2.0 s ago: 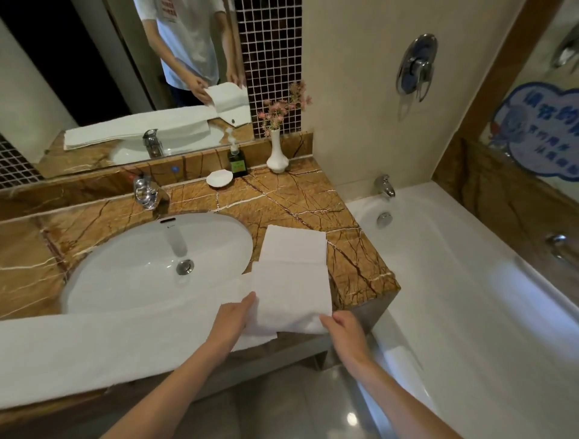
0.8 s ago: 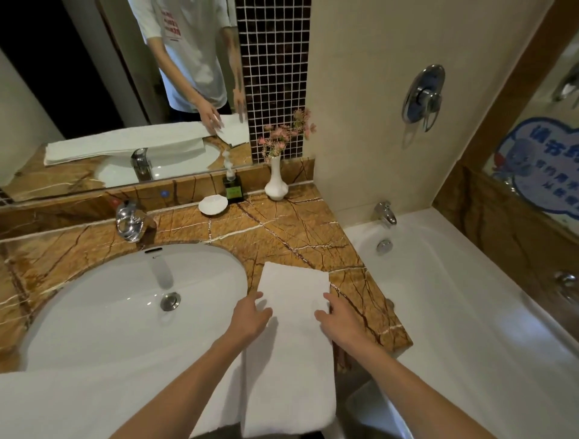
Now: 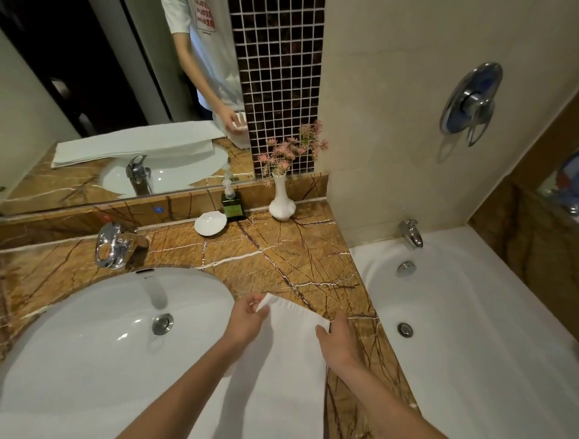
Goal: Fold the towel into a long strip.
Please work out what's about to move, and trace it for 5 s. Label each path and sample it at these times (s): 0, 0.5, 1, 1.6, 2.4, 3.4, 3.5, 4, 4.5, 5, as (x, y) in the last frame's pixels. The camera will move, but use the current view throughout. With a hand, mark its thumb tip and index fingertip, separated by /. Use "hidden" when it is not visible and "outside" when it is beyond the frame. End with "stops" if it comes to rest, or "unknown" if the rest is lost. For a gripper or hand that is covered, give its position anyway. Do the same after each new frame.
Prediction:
white hand towel: (280, 380) (272, 377) (273, 411) outside outside (213, 418) (202, 395) (75, 389) outside outside
left hand: (266, 306)/(268, 303) (251, 293)/(254, 290) (245, 305)/(251, 298) (232, 345)/(239, 352) (212, 329)/(213, 338) (139, 283)/(130, 286) (117, 271)/(107, 274) outside unknown
right hand: (319, 324)/(333, 312) (305, 304)/(307, 301) (313, 322)/(314, 302) (323, 368)/(328, 348) (330, 355)/(334, 365) (256, 255)/(252, 244) (242, 233)/(239, 214) (39, 206)/(28, 188) outside unknown

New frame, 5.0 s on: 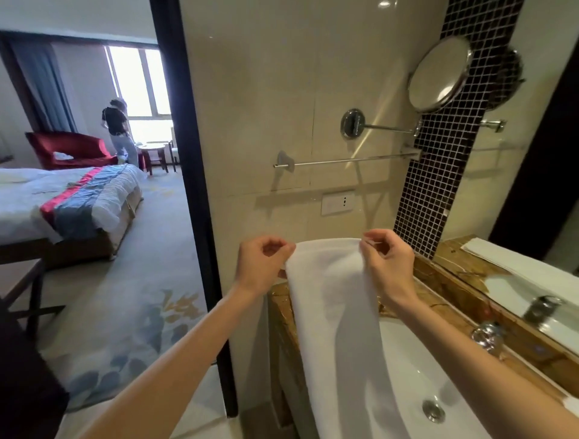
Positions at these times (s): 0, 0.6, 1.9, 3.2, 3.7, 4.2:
white hand towel: (342, 353) (332, 298) (320, 316) (322, 326) (333, 350) (336, 358)
left hand: (293, 245)/(293, 247) (293, 238)/(294, 241) (295, 281)/(296, 282) (306, 306)/(303, 294) (315, 337)/(310, 324) (319, 346)/(309, 344)
right hand: (361, 242)/(362, 234) (342, 234)/(341, 229) (330, 281)/(329, 276) (328, 303)/(330, 307) (353, 349)/(358, 344) (355, 351)/(363, 359)

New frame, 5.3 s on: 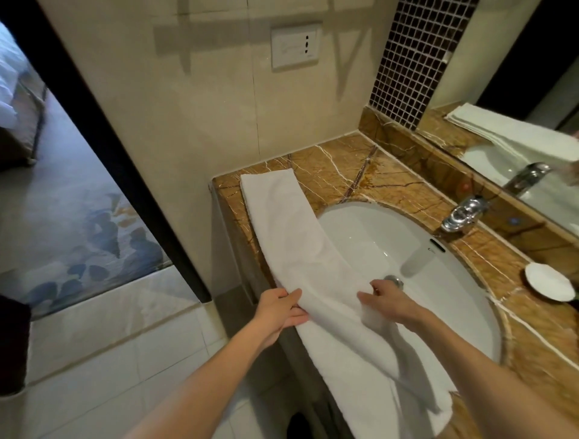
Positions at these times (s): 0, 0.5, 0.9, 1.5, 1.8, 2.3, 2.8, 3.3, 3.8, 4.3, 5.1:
white hand towel: (321, 290) (330, 300) (333, 307) (329, 308) (332, 316) (332, 323) (331, 321) (331, 316) (322, 302) (308, 278) (313, 248)
left hand: (301, 291)/(301, 294) (323, 319)/(324, 323) (327, 332)/(331, 346) (346, 370)/(318, 347) (352, 401)/(324, 380) (352, 414)/(328, 392) (374, 408)/(356, 356) (364, 388)/(346, 340) (312, 301)/(290, 277) (284, 278)/(274, 260) (282, 236)/(281, 224)
right hand: (359, 294)/(375, 298) (368, 313)/(383, 323) (376, 319)/(393, 335) (400, 350)/(417, 370) (405, 370)/(423, 386) (411, 391)/(436, 408) (385, 392)/(380, 347) (377, 379)/(372, 348) (339, 306)/(341, 278) (328, 271)/(334, 262) (337, 229)/(334, 211)

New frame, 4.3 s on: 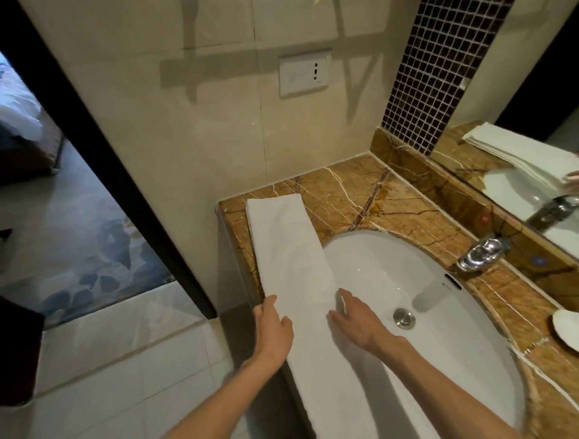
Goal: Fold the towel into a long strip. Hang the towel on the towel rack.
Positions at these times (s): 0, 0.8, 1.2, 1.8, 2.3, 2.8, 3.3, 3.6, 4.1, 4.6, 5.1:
white hand towel: (309, 317) (315, 289) (303, 230) (250, 27) outside outside outside (269, 2) (278, 35) (264, 34) (265, 45)
left hand: (285, 317)/(275, 295) (283, 276)/(283, 261) (258, 171)/(257, 151) outside outside unknown
right hand: (332, 311)/(339, 299) (341, 268)/(339, 248) (348, 179)/(331, 161) outside outside outside outside outside outside outside outside

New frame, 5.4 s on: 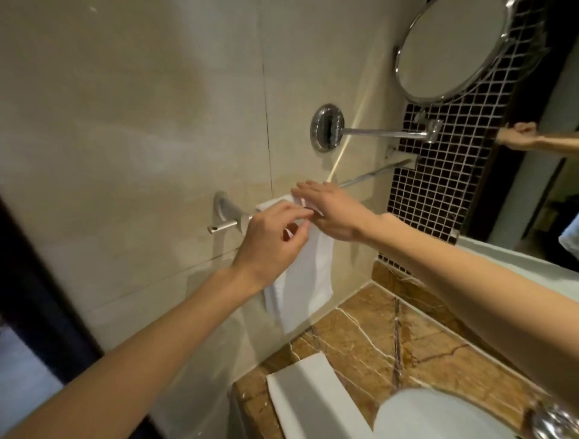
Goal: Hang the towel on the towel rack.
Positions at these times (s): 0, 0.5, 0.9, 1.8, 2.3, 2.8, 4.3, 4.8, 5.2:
white hand towel: (303, 267) (301, 264) (297, 258) (301, 261) (295, 260) (300, 258) (298, 261) (298, 257) (295, 254)
left hand: (304, 220)/(311, 210) (297, 321)/(270, 306) (301, 329)/(284, 324) (296, 340)/(295, 340) (287, 343)/(284, 354) (299, 355)/(297, 371) (298, 352)/(299, 360) (291, 339)/(289, 349) (284, 337)/(284, 331)
right hand: (304, 209)/(294, 190) (297, 202)/(291, 199) (293, 195)/(286, 194) (295, 195)/(284, 193) (306, 209)/(302, 192) (334, 311)/(326, 300) (350, 318)/(348, 317) (344, 313)/(341, 310) (317, 227)/(311, 208)

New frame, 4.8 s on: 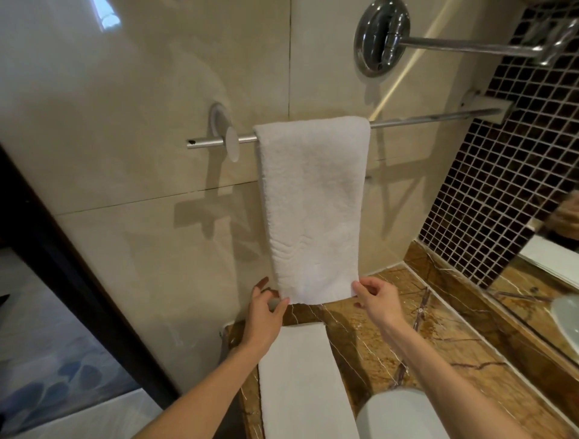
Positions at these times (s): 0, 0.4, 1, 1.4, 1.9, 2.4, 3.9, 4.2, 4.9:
left hand: (287, 297)/(282, 307) (282, 293)/(283, 287) (279, 290)/(277, 303) (289, 296)/(280, 293) (286, 294)/(283, 291) (292, 295)/(286, 301) (299, 292)/(295, 290) (300, 295)/(295, 296) (301, 291)/(297, 301)
right hand: (354, 285)/(351, 281) (331, 165)/(328, 139) (280, 113)/(308, 139) (280, 110)/(315, 132) (285, 115)/(308, 140) (289, 116)/(302, 136) (308, 123)/(313, 128) (309, 121)/(310, 124) (318, 120)/(322, 127)

